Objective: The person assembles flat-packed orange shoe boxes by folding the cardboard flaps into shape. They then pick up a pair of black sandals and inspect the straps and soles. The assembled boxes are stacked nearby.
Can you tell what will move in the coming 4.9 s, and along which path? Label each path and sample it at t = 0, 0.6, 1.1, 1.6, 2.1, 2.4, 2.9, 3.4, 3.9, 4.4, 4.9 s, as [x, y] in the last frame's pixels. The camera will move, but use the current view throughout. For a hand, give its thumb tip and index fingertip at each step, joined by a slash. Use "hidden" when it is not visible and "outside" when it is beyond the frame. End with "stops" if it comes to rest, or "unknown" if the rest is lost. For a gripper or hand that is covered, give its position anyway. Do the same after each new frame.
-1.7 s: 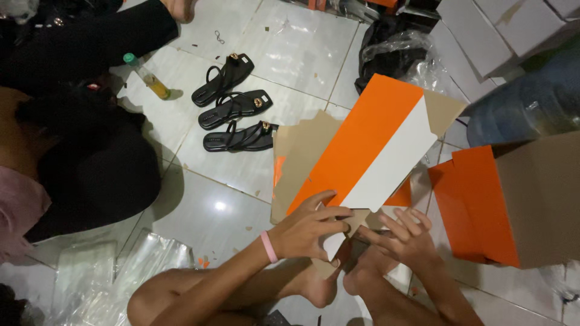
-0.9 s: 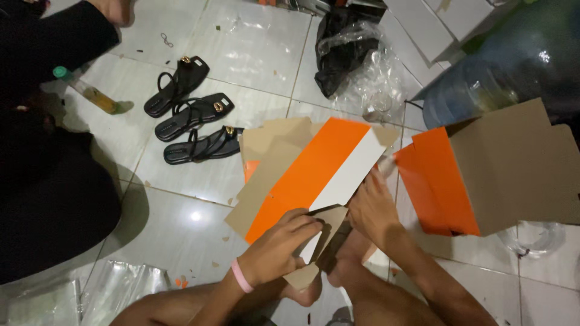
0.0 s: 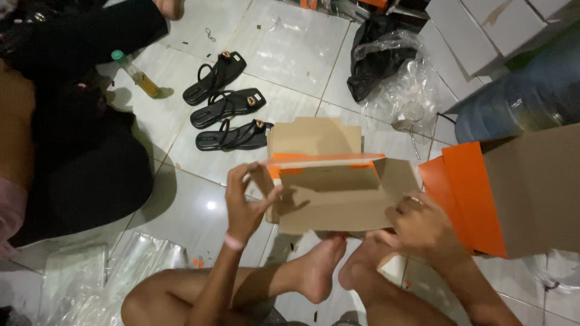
orange cardboard shoe box: [340, 190] [324, 197] [329, 198] [334, 199] [339, 198] [328, 193] [341, 198] outside [573, 200] [510, 202] [510, 202]
orange cardboard shoe box: [315, 145] [315, 145] [315, 145] [315, 145] [315, 145] [315, 145] [315, 145] [350, 176] [349, 179] [354, 179] [342, 186]
left hand: [278, 189]/[255, 166] [281, 201]/[273, 174] [297, 201]/[304, 185] [307, 205]/[299, 196] [309, 198]/[301, 186] [239, 175]/[258, 164] [289, 155]/[294, 156] [290, 215]/[310, 207] [295, 215]/[314, 214] [301, 234]/[317, 225] [319, 271]/[329, 236]
right hand: [382, 229]/[390, 212] [345, 200]/[349, 191] [372, 197]/[379, 185] [370, 194]/[368, 182] [361, 193]/[375, 171] [379, 197]/[393, 197] [381, 238]/[381, 228] [552, 242]/[564, 246] [521, 242]/[554, 243] [376, 258]/[379, 247] [364, 233]/[356, 223]

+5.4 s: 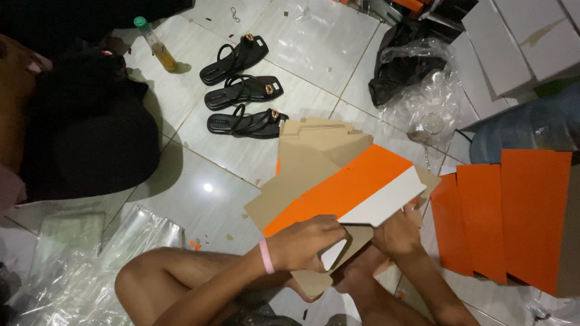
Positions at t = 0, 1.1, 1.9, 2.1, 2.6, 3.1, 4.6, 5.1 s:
orange cardboard shoe box: [343, 201] [341, 175] [338, 179] [337, 178] [341, 178] [366, 191] outside outside
orange cardboard shoe box: [313, 152] [313, 152] [313, 152] [313, 152] [313, 152] [313, 152] [313, 152] [376, 191]
left hand: [328, 265]/[343, 239] [303, 185]/[311, 160] [311, 177]/[303, 163] [312, 178]/[299, 175] [313, 173]/[302, 157] [285, 147]/[299, 138] [317, 231]/[343, 214] [327, 222]/[344, 222]
right hand: [377, 225]/[375, 211] [355, 168]/[360, 169] [372, 183]/[369, 174] [368, 176]/[383, 152] [362, 177]/[381, 153] [408, 230]/[417, 217] [577, 281]/[579, 292] [575, 296]/outside

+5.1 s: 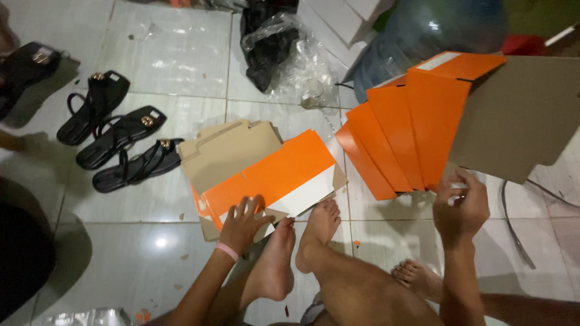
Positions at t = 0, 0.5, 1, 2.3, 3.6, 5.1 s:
orange cardboard shoe box: [263, 178] [250, 186] [224, 198] [234, 197] [388, 221] [381, 217]
orange cardboard shoe box: hidden hidden [279, 159] [279, 159] [265, 180] [220, 210]
left hand: [256, 223]/[271, 214] [220, 232]/[196, 220] [190, 215]/[171, 192] [217, 203]/[203, 194] [249, 242]/[269, 213] [200, 235]/[140, 214]
right hand: [444, 181]/[453, 174] [303, 208]/[303, 195] [244, 188]/[258, 174] [263, 182]/[267, 154] [393, 274]/[403, 272] [278, 209]/[285, 202]

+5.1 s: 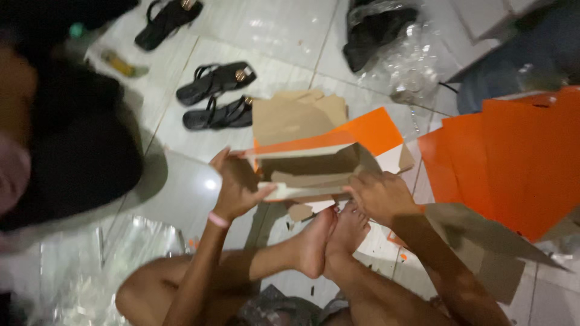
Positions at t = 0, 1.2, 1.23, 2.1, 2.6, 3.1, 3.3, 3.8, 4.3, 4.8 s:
orange cardboard shoe box: [304, 172] [311, 151] [311, 151] [323, 143] [320, 145] [309, 136] [295, 143] [320, 162] [534, 303] [528, 289]
left hand: [275, 187]/[233, 149] [285, 152]/[268, 127] [285, 152]/[267, 126] [300, 149]/[288, 136] [255, 137]/[256, 129] [255, 116]/[268, 125] [236, 123]/[255, 127] [247, 130]/[266, 129] [323, 200]/[326, 178] [315, 198]/[327, 180]
right hand: [352, 191]/[361, 188] [357, 157]/[353, 140] [355, 159]/[351, 143] [348, 134]/[360, 107] [372, 140]/[381, 136] [359, 177]/[356, 166] [346, 198]/[350, 187] [353, 224]/[344, 219] outside [494, 315]/[488, 298]

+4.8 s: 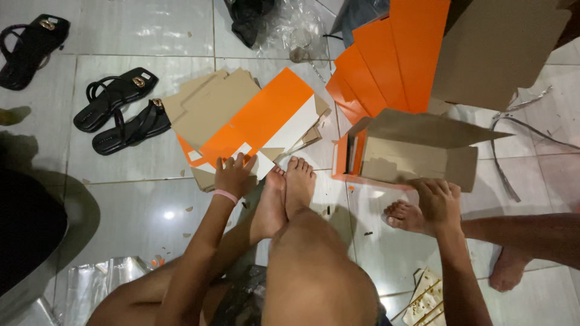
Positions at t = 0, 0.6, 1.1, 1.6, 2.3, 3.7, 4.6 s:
orange cardboard shoe box: [344, 161] [344, 161] [336, 159] [322, 151] stops
orange cardboard shoe box: [417, 152] [402, 138] [398, 143] [361, 150] stops
orange cardboard shoe box: [249, 125] [249, 125] [249, 125] [249, 125] [230, 128] [211, 133] [222, 128]
left hand: [251, 176]/[254, 155] [288, 190]/[288, 155] [338, 179]/[331, 150] [269, 181]/[271, 151] [223, 196]/[219, 172] [123, 296]/[106, 281] [200, 163]/[216, 159]
right hand: [422, 194]/[413, 184] [409, 182]/[398, 172] [401, 180]/[389, 173] [374, 203]/[378, 183] [319, 189]/[307, 185] [249, 154]/[265, 126] [234, 196]/[233, 187]

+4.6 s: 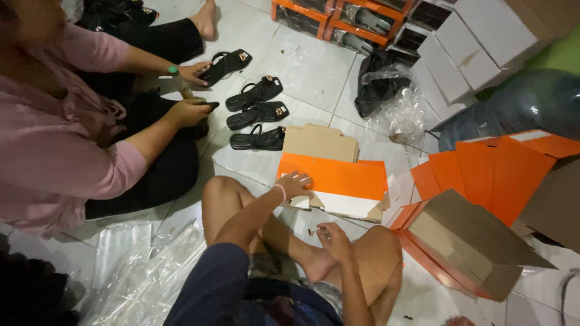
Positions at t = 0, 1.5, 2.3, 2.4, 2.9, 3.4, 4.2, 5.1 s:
orange cardboard shoe box: [331, 174] [323, 184] [322, 187] [324, 188] [325, 186] [326, 190] [325, 205] [445, 257]
left hand: [304, 192]/[316, 195] [297, 181]/[300, 172] [298, 184]/[298, 156] [298, 185]/[298, 156] [301, 184]/[301, 155] [308, 190]/[304, 179] [299, 184]/[293, 173] [324, 197]/[324, 184]
right hand: [317, 231]/[319, 223] [354, 192]/[369, 187] [358, 208]/[361, 192] [359, 210]/[361, 193] [359, 206]/[362, 191] [348, 207]/[350, 197] [357, 196]/[364, 188] [473, 322]/outside

